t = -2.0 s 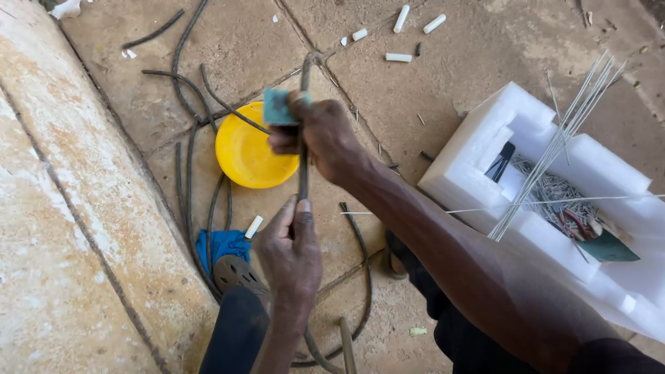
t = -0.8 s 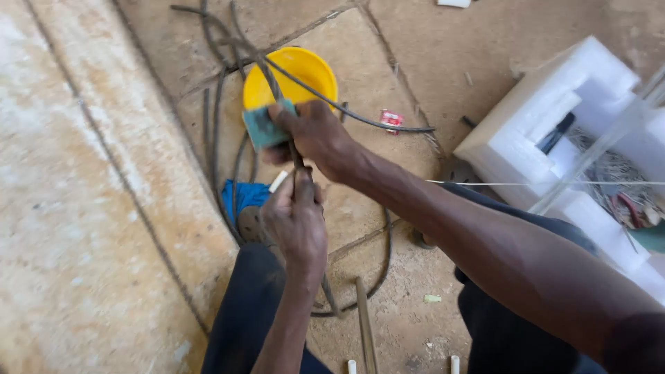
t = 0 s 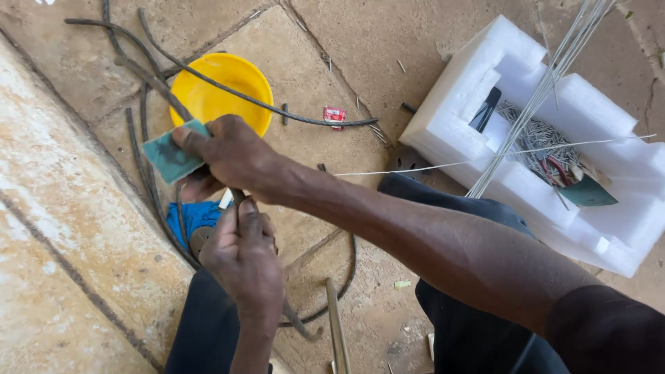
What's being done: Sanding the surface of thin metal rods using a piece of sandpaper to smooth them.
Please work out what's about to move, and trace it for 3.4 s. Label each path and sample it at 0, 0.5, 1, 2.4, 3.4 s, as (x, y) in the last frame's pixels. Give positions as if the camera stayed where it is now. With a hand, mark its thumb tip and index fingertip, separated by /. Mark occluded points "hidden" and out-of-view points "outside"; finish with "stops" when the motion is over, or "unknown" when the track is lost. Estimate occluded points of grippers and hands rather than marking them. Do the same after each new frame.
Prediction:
teal sandpaper piece: (177, 152) (195, 129) (207, 101) (213, 118) (228, 46)
dark twisted metal rod: (237, 195) (234, 170) (255, 159) (252, 159) (238, 185)
left hand: (249, 203)/(272, 206) (244, 175)/(257, 166) (262, 175)/(280, 182) (261, 171)/(276, 172) (225, 159)/(253, 156)
right hand: (174, 131)/(180, 173) (192, 111)/(206, 143) (200, 73)/(204, 109) (211, 92)/(219, 125) (238, 24)/(223, 60)

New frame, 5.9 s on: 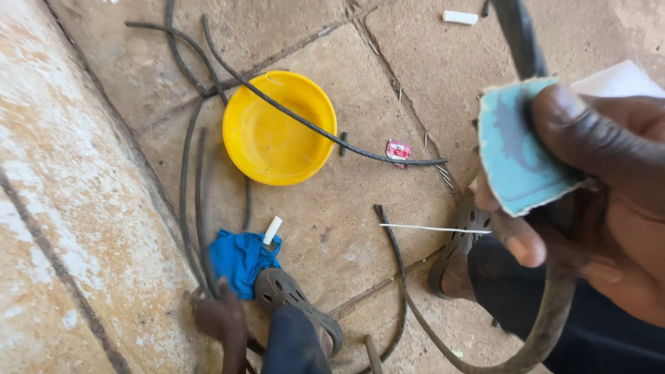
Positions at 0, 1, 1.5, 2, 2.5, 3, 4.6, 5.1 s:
teal sandpaper piece: (528, 145) hidden hidden (502, 107) (526, 95) (518, 116) hidden hidden
dark twisted metal rod: (559, 275) hidden hidden (541, 218) (579, 198) (574, 223) hidden hidden
bunch of dark metal rods: (197, 239) (236, 168) (209, 182) (221, 171) (221, 171) (218, 184) (209, 212) (228, 202)
dark curved metal rod: (306, 125) (306, 125) (306, 125) (316, 139) (379, 138) (245, 180) hidden hidden
left hand: (220, 280)/(210, 299) (244, 176)/(231, 179) (230, 206)/(209, 204) (305, 145)/(286, 159) (288, 131)/(294, 132) (225, 180)/(209, 179) (222, 239)/(213, 240) (246, 221)/(213, 218)

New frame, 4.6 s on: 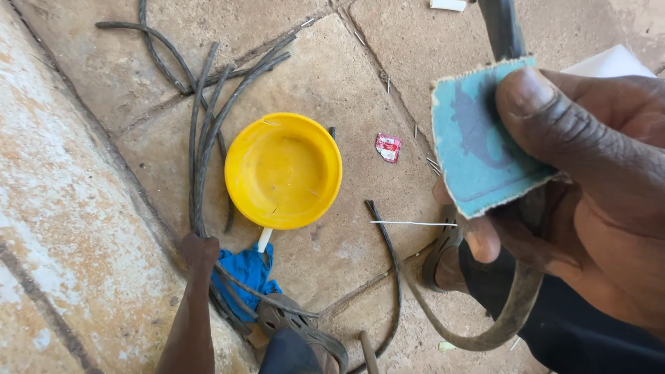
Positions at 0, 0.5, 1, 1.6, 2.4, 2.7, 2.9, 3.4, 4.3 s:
teal sandpaper piece: hidden hidden hidden (485, 51) hidden hidden hidden outside outside
dark twisted metal rod: hidden hidden hidden (499, 163) hidden hidden hidden outside outside
bunch of dark metal rods: (198, 213) (216, 203) (213, 187) (2, 341) outside outside outside outside outside
left hand: (213, 240)/(204, 242) (236, 222)/(202, 220) (219, 199)/(210, 201) (61, 359)/outside outside outside outside outside outside

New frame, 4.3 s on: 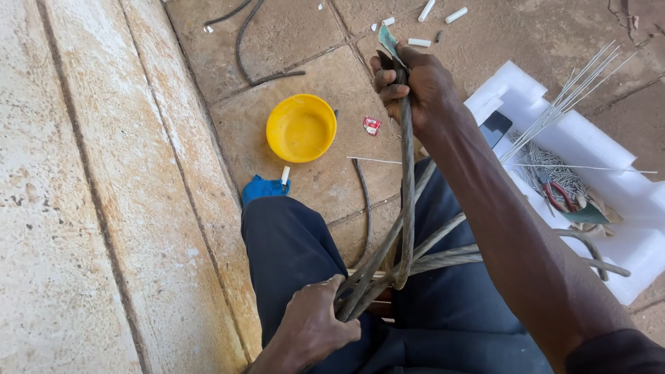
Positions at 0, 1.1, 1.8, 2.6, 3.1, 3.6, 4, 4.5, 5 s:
teal sandpaper piece: (390, 44) (420, 28) (400, 35) (403, 40) (385, 43) (382, 42) (371, 45) (372, 36) (316, 59)
dark twisted metal rod: (407, 151) (429, 112) (414, 111) (417, 90) (398, 94) (396, 89) (381, 95) (358, 90) (322, 85)
bunch of dark metal rods: (359, 291) (242, 43) (342, 172) (346, 150) stops
yellow plastic bowl: (301, 128) (301, 128) (301, 128) (300, 121) (294, 95) (262, 104) (223, 62) stops
left hand: (359, 323)/(343, 280) (265, 11)/(255, 6) (343, 200)/(335, 193) (292, 152)/(299, 166) (289, 124)/(281, 129) (254, 124)/(247, 131) (273, 69)/(271, 77) (359, 91)/(364, 100) (329, 89)/(333, 96)
right hand: (403, 45)/(383, 54) (419, 27)/(410, 31) (406, 35)/(394, 42) (410, 35)/(399, 45) (392, 35)/(379, 51) (391, 32)/(377, 50) (377, 36)/(363, 54) (380, 29)/(362, 47) (311, 51)/(315, 74)

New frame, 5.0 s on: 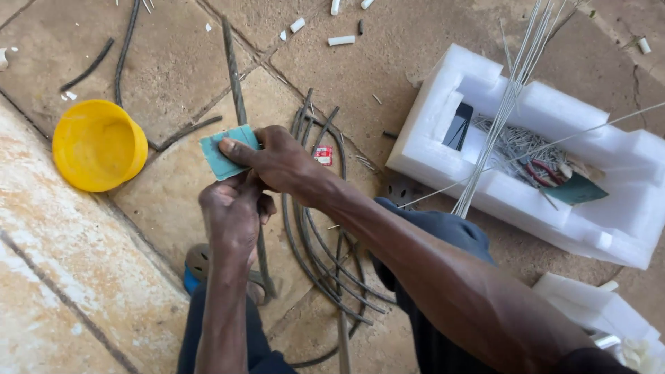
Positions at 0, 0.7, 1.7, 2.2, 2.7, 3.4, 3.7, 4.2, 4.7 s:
teal sandpaper piece: (230, 152) (262, 130) (258, 131) (257, 138) (273, 111) (316, 60) (258, 153) (267, 129) (305, 71)
dark twisted metal rod: (251, 177) (280, 168) (282, 160) (277, 174) (296, 173) (331, 167) (275, 158) (288, 154) (357, 194)
left hand: (262, 173)/(271, 179) (282, 157)/(305, 176) (289, 175)/(298, 177) (282, 171)/(302, 179) (296, 185)/(312, 187) (324, 205)/(345, 205) (293, 187)/(301, 180) (304, 181)/(316, 193) (352, 210)/(373, 202)
right hand: (217, 148)/(236, 170) (254, 127)/(263, 153) (255, 115)/(253, 146) (258, 118)/(250, 147) (273, 94)/(267, 122) (318, 56)/(308, 70) (252, 141)/(259, 167) (260, 122)/(265, 146) (304, 66)/(292, 89)

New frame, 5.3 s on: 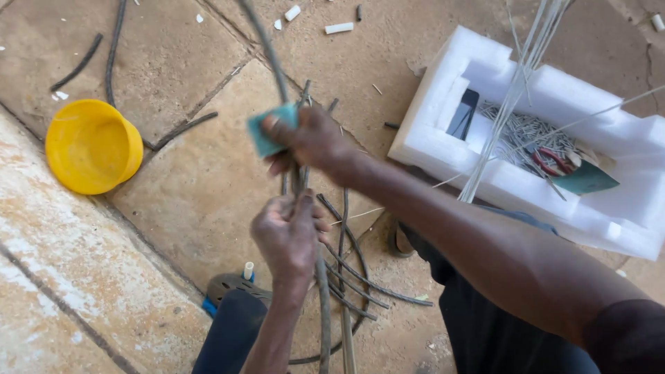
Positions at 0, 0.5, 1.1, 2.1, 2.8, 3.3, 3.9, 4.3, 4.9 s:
teal sandpaper piece: (272, 129) (269, 135) (308, 73) (315, 53) (275, 108) (261, 133) (270, 105) (373, 21) (319, 39)
dark twisted metal rod: (303, 182) (296, 177) (317, 182) (329, 170) (303, 161) (278, 118) (283, 87) (342, 99) (207, 201)
left hand: (306, 194)/(308, 203) (299, 165)/(297, 174) (315, 198)/(338, 209) (327, 202)/(343, 209) (306, 183)/(324, 203) (301, 178)/(290, 173) (300, 181)/(309, 173) (336, 226)/(333, 211) (272, 309)/(269, 307)
right hand: (265, 116)/(268, 138) (265, 109)/(262, 133) (304, 62)/(296, 82) (313, 48)/(297, 72) (266, 92)/(265, 119) (256, 110)/(256, 136) (266, 97)/(265, 123) (375, 6)/(361, 26) (319, 29)/(305, 53)

